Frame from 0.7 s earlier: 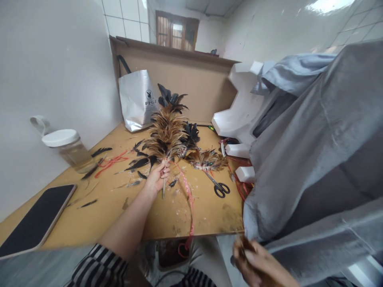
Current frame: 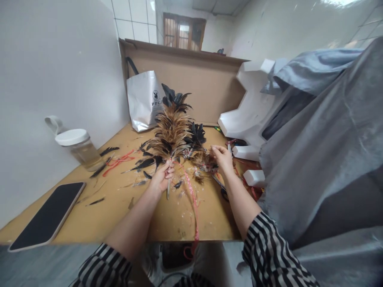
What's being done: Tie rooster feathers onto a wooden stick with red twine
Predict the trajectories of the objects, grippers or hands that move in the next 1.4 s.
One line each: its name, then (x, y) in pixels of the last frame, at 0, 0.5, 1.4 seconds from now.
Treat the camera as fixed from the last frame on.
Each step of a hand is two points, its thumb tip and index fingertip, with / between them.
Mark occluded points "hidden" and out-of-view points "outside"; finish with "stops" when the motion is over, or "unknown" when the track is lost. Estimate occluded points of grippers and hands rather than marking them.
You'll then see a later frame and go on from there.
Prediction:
feather duster on wooden stick with red twine: (172, 134) (176, 132) (188, 131)
small tuft of brown feathers: (210, 158) (196, 163) hidden
left hand: (171, 162)/(171, 161) (173, 163)/(173, 162) (180, 164)/(180, 165)
right hand: (213, 146)/(211, 148) (199, 160)/(197, 161) (179, 164)/(182, 168)

